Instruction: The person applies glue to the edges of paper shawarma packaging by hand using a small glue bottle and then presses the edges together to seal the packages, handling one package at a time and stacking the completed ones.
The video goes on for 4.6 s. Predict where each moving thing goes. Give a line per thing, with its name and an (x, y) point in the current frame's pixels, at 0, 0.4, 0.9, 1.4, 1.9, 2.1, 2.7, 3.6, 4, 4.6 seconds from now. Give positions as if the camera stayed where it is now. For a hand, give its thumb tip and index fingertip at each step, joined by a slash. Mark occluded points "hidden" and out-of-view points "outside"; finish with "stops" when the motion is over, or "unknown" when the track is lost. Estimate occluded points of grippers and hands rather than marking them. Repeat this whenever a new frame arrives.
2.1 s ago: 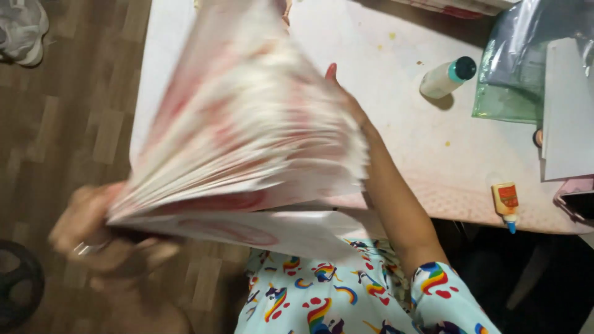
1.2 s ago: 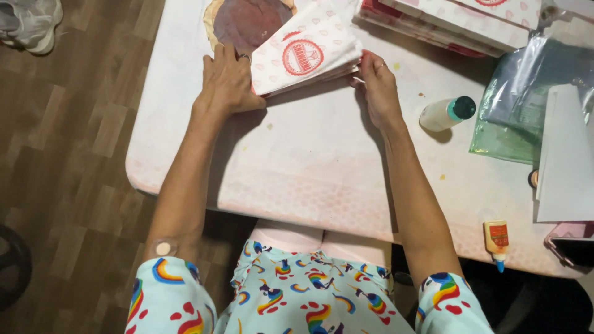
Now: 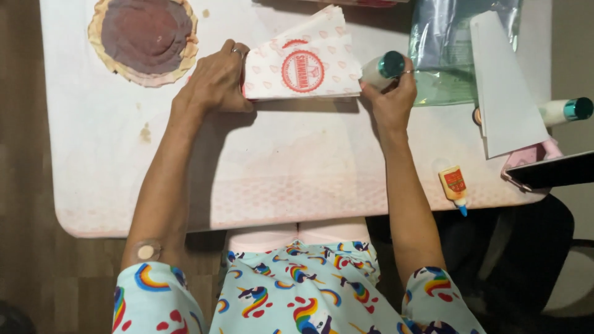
stack of shawarma paper wrappers: (299, 65) (315, 68) (356, 118) (330, 62) (326, 64) (318, 62) (304, 79) stops
white bottle with teal cap: (382, 71) (408, 31) (414, 28) (418, 41) (418, 41) (418, 41) hidden hidden hidden hidden
small glue bottle with blue tip: (454, 186) (454, 186) (454, 186) (454, 186) (454, 178) (456, 176) (436, 161) (388, 161) (426, 155) (398, 157)
left hand: (249, 105)/(246, 59) (271, 83)/(279, 44) (271, 91)/(282, 63) (278, 95)/(274, 58) (296, 93)/(282, 59) (292, 83)/(290, 81) (316, 180)/(314, 157) (300, 162)/(301, 160) (298, 161)/(301, 156) (299, 159)/(299, 154)
right hand: (361, 80)/(395, 51) (384, 49)/(413, 23) (449, 51)/(411, 42) (386, 60)/(385, 51) (447, 190)/(467, 174) (445, 186)/(464, 177) (442, 163)/(451, 161) (382, 162)/(398, 155) (423, 152)/(440, 152) (392, 154)/(407, 152)

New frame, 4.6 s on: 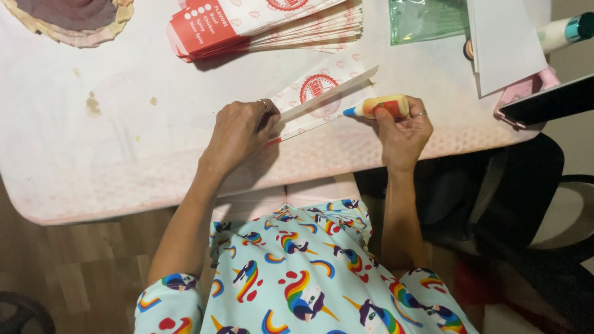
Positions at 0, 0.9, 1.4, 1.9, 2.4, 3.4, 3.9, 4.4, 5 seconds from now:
small glue bottle with blue tip: (381, 108) (312, 122) (425, 90) (431, 101) stops
left hand: (271, 121)/(272, 115) (277, 123)/(275, 121) (278, 135)/(281, 137) (265, 130)/(268, 131) (266, 132)/(270, 133) (277, 136)/(279, 130) (272, 142)/(275, 130) (304, 110)/(306, 100) (242, 131)/(226, 106)
right hand: (375, 105)/(391, 101) (320, 119)/(331, 114) (392, 99)/(393, 91) (354, 115)/(356, 118) (355, 114)/(356, 118) (354, 117)/(349, 116) (302, 118)/(303, 86) (317, 119)/(322, 70) (319, 126)/(335, 59)

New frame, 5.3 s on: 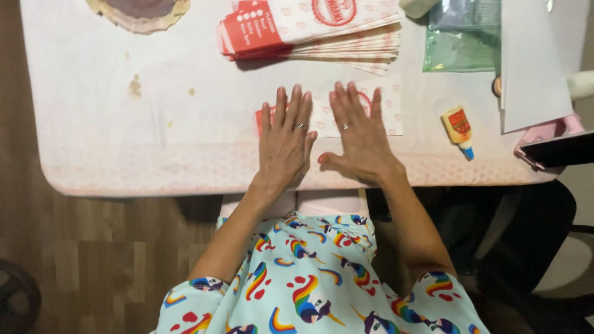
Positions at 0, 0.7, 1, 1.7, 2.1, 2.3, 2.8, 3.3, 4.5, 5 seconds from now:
small glue bottle with blue tip: (458, 129) (458, 129) (458, 129) (458, 129) (467, 129) (459, 137) (434, 127) (418, 128) (450, 120) (454, 129)
red and white shawarma wrapper: (327, 113) (333, 118) (320, 153) (174, 85) stops
left hand: (308, 132)/(303, 95) (336, 177)/(331, 119) (304, 177)/(305, 161) (165, 101)/(156, 87) (309, 142)/(301, 139) (303, 136)/(301, 134) (298, 122)/(298, 120) (297, 118)/(295, 117) (292, 147)/(293, 145) (285, 140)/(286, 143)
right hand: (319, 158)/(338, 90) (386, 149)/(425, 107) (373, 56)/(379, 18) (385, 133)/(399, 110) (453, 134)/(470, 124) (445, 136)/(466, 129) (419, 126)/(440, 122) (405, 126)/(423, 120) (449, 117)/(466, 100) (382, 132)/(380, 135)

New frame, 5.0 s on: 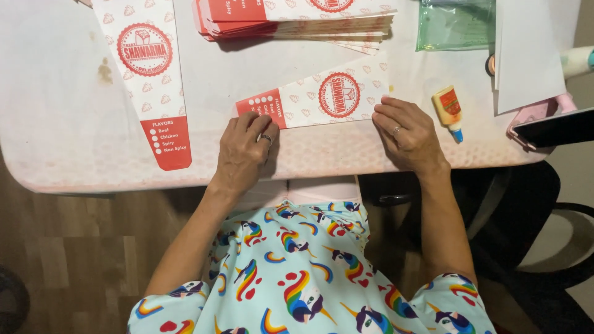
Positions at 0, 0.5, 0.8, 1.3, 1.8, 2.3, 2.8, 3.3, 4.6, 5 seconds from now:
small glue bottle with blue tip: (447, 109) (447, 109) (447, 109) (447, 109) (447, 109) (447, 109) (447, 109) (447, 109) (462, 114) (391, 116)
red and white shawarma wrapper: (317, 99) (316, 99) (317, 99) (316, 99) (319, 98) (315, 101) (316, 99) (312, 126) (164, 87) (164, 87)
left hand: (272, 127)/(273, 130) (273, 129)/(273, 130) (275, 139)/(274, 129) (272, 137)/(273, 128) (316, 104)/(322, 79) (283, 126)/(221, 94) (323, 149)/(295, 90) (312, 182)/(307, 130) (295, 120)/(292, 120) (277, 101)/(285, 97)
right hand: (374, 115)/(372, 118) (372, 114)/(373, 117) (362, 124)/(364, 116) (329, 110)/(336, 69) (351, 113)/(365, 59) (350, 113)/(375, 48) (358, 106)/(393, 51) (392, 120)/(428, 81) (453, 110)/(465, 109) (383, 118)/(402, 106)

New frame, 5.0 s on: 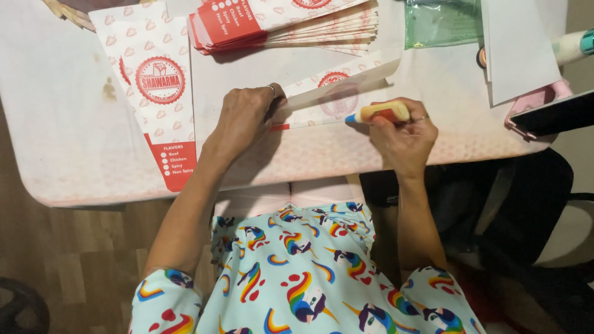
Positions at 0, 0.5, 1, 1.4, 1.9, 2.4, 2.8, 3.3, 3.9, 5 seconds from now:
small glue bottle with blue tip: (381, 113) (427, 112) (352, 115) (274, 125) (435, 110) stops
red and white shawarma wrapper: (316, 97) (316, 97) (315, 94) (313, 94) (311, 100) (314, 99) (314, 100) (312, 101) (316, 98) (297, 147)
left hand: (270, 107)/(277, 102) (270, 104)/(278, 97) (274, 90)/(271, 97) (273, 90)/(272, 93) (277, 130)/(274, 126) (270, 131)/(271, 134) (274, 134)/(278, 131) (279, 130)/(280, 129) (317, 121)/(283, 84) (257, 167)/(251, 149)
right hand: (374, 116)/(392, 103) (423, 109)/(444, 104) (349, 115)/(362, 107) (271, 128)/(281, 115) (439, 100)/(449, 88) (363, 114)/(361, 116) (366, 112)/(365, 116) (323, 113)/(320, 70) (338, 115)/(347, 60) (335, 25)/outside

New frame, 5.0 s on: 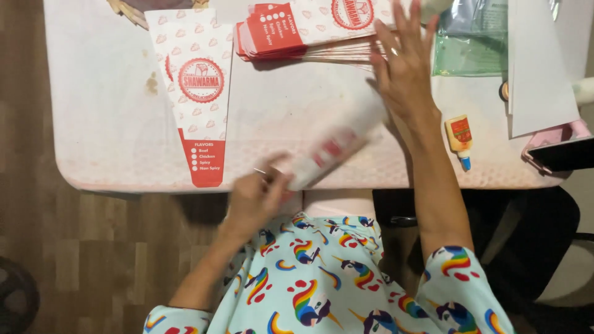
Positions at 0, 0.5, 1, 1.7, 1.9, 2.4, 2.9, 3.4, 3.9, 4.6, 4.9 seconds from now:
small glue bottle with blue tip: (459, 137) (459, 137) (468, 135) (452, 121) (457, 122) (385, 125) (322, 126) (466, 122) stops
red and white shawarma wrapper: (322, 158) (201, 98) stops
left hand: (284, 173)/(280, 154) (239, 120)/(233, 105) (314, 129)/(314, 129) (306, 111)/(305, 113) (307, 109)/(304, 112) (303, 105)/(301, 110) (305, 113)/(306, 115) (313, 136)/(310, 138) (311, 135)/(309, 139) (305, 151)/(312, 135) (330, 131)/(312, 131)
right hand: (371, 48)/(374, 18) (366, 125)/(363, 111) (460, 134)/(472, 128) (444, 118)/(463, 116) (454, 118)/(471, 119) (383, 125)/(398, 119) (328, 128)/(340, 118) (444, 116)/(457, 105) (397, 121)/(394, 124) (355, 124)/(360, 78) (368, 122)/(383, 73)

